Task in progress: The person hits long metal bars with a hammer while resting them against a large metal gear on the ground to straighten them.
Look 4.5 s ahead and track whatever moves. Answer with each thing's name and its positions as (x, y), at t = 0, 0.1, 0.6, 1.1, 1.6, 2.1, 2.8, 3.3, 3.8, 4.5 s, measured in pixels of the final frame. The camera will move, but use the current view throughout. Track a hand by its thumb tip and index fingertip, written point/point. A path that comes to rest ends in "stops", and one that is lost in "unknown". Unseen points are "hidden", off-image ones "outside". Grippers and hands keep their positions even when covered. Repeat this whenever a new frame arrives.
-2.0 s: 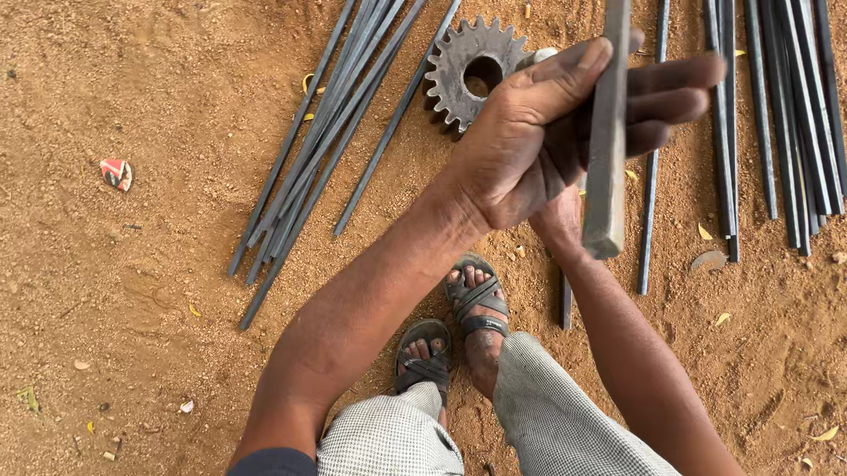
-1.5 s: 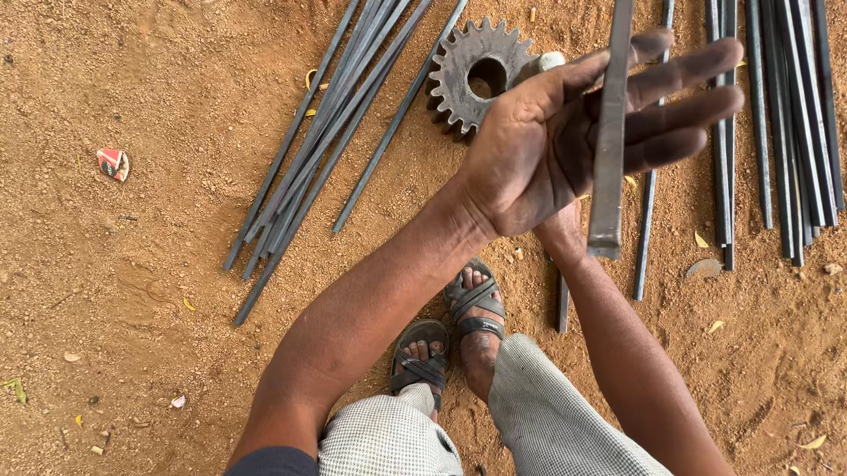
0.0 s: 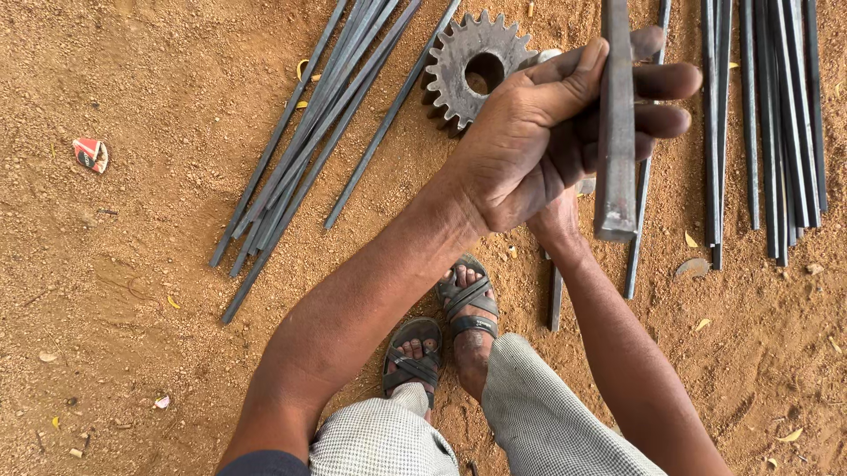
long square metal bar: (617, 119) (612, 121) (619, 129) (640, 144) (627, 148) (595, 128) (462, 154) (447, 170) (441, 171) (423, 214)
large long-handled hammer: (541, 58) (542, 58) (543, 60) (543, 68) (540, 87) (534, 66) (538, 118) (581, 76) (544, 57) (542, 79)
left hand: (590, 56)/(649, 53) (584, 59)/(643, 57) (593, 69)/(637, 69) (603, 88)/(608, 120) (598, 70)/(642, 127) (574, 48)/(633, 89) (376, 296)/(380, 315) (372, 304)/(365, 341) (364, 319)/(357, 355) (351, 360)/(347, 396)
right hand: (515, 175)/(530, 146) (517, 174)/(527, 146) (517, 178)/(527, 158) (520, 175)/(534, 151) (524, 183)/(541, 155) (521, 171)/(545, 140) (521, 170)/(558, 128) (551, 143)/(596, 100) (532, 126)/(571, 83) (531, 135)/(536, 111)

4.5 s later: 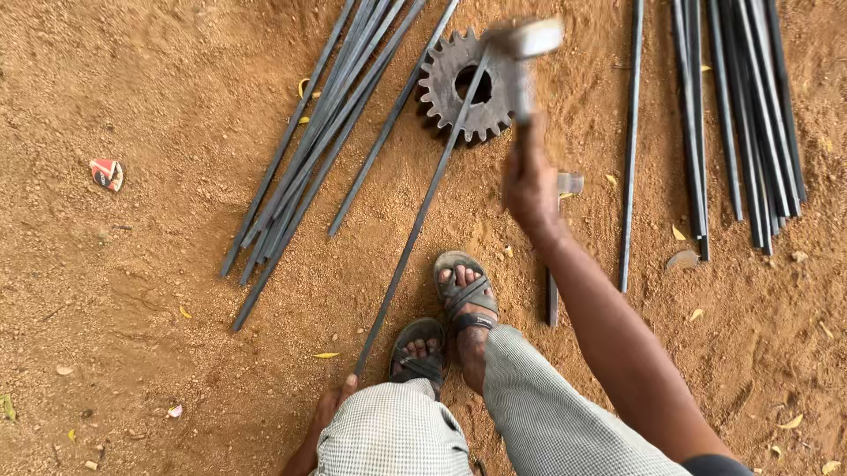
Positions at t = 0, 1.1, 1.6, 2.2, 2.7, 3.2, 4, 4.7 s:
long square metal bar: (421, 216) (431, 205) (459, 233) (481, 252) (475, 251) (423, 230) (429, 179) (424, 190)
large long-handled hammer: (523, 86) (513, 134) (513, 101) hidden hidden (514, 207) (602, 109) (509, 107)
left hand: (359, 355)/(356, 390) (400, 284)/(399, 302) (447, 144)/(478, 177) (470, 124)/(498, 168) (450, 126)/(501, 147) (426, 177)/(454, 199) (359, 324)/(364, 344) (349, 361)/(351, 372)
right hand: (515, 136)/(519, 115) (510, 187)/(537, 151) (512, 192)/(508, 169) (499, 212)/(494, 208) (505, 222)/(494, 221) (520, 241)/(500, 242) (549, 179)/(552, 176) (512, 169)/(519, 173)

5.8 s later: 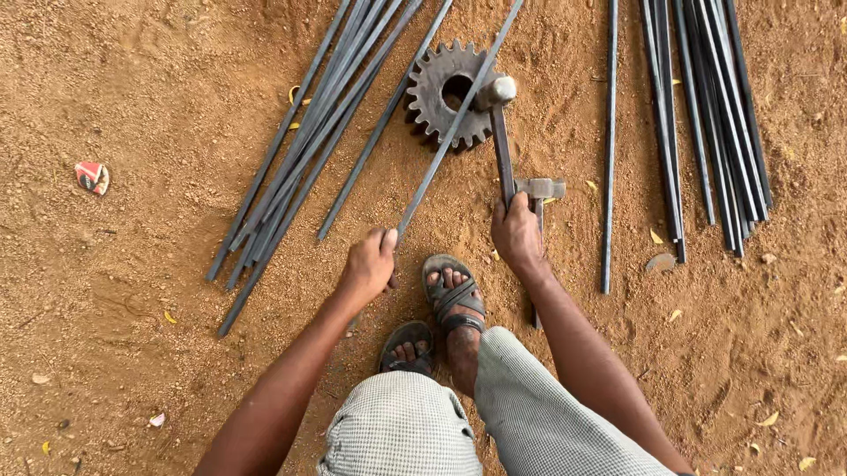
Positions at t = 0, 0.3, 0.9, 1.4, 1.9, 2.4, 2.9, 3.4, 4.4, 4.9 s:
long square metal bar: (441, 152) (450, 165) (533, 158) (505, 159) (447, 131) (439, 147) (428, 163) (432, 166) (513, 116) (556, 116)
large long-handled hammer: (502, 143) (505, 144) (493, 93) (490, 94) (497, 141) (609, 126) (552, 96) (550, 98) (501, 209) (498, 219)
left hand: (393, 232)/(392, 251) (420, 199)/(437, 220) (515, 90)/(562, 107) (498, 85)/(535, 118) (410, 209)/(407, 219) (422, 183)/(425, 216) (406, 212)/(402, 247) (400, 240)/(400, 272) (496, 36)/(525, 93) (527, 45)/(551, 60)
right hand: (502, 199)/(508, 207) (502, 199)/(506, 207) (483, 209)/(509, 185) (486, 199)/(509, 183) (494, 198)/(499, 210) (529, 169)/(528, 173) (516, 165)/(514, 166) (523, 162)/(521, 168) (499, 203)/(498, 212) (489, 200)/(500, 199)

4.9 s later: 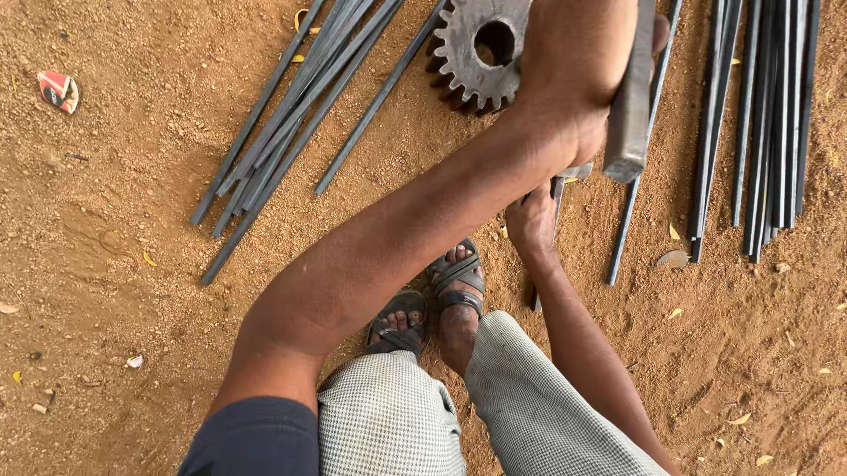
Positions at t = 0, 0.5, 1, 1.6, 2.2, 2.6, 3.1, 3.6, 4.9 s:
long square metal bar: (635, 90) (479, 103) (486, 85) (563, 66) (602, 50) (507, 54) (498, 45) (501, 37) (652, 9)
large long-handled hammer: (523, 200) (541, 115) (541, 113) (539, 169) (540, 152) (541, 109) (696, 77) (621, 41) (541, 164)
left hand: outside/(646, 13) (458, 157)/(453, 180) (454, 144)/(446, 172) (551, 32)/(579, 60) outside/(608, 48) (477, 110)/(468, 130) (477, 76)/(473, 120) (469, 90)/(468, 129) outside
right hand: (516, 177)/(528, 178) (526, 178)/(529, 188) (529, 173)/(530, 184) (529, 172)/(531, 183) (526, 169)/(530, 182) (526, 171)/(528, 185) (599, 146)/(594, 153) (577, 119)/(574, 132) (527, 168)/(535, 178)

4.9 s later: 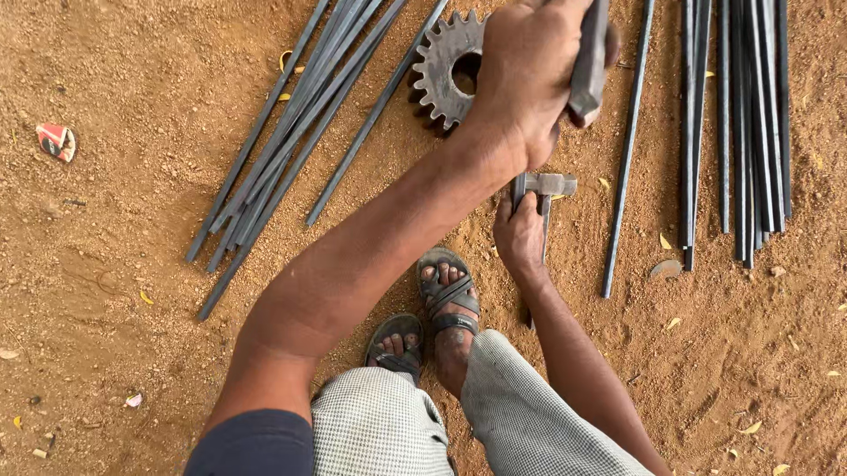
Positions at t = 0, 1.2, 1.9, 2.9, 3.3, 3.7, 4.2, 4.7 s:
long square metal bar: (590, 59) (585, 71) (587, 68) (466, 130) (435, 172) (428, 180) (429, 171) (448, 165)
large long-handled hammer: (519, 189) (516, 201) (512, 207) (515, 137) (510, 127) (577, 98) (530, 105) (515, 138)
left hand: outside/(605, 20) (585, 17)/(604, 35) (594, 30)/(610, 37) (450, 169)/(453, 193) (378, 299)/(378, 303) (365, 298)/(369, 334) (362, 299)/(365, 336) (424, 228)/(425, 247)
right hand: (506, 194)/(515, 203) (505, 194)/(512, 200) (501, 192)/(511, 195) (504, 195)/(510, 203) (500, 187)/(503, 197) (536, 171)/(535, 180) (516, 179)/(521, 192) (508, 196)/(511, 205)

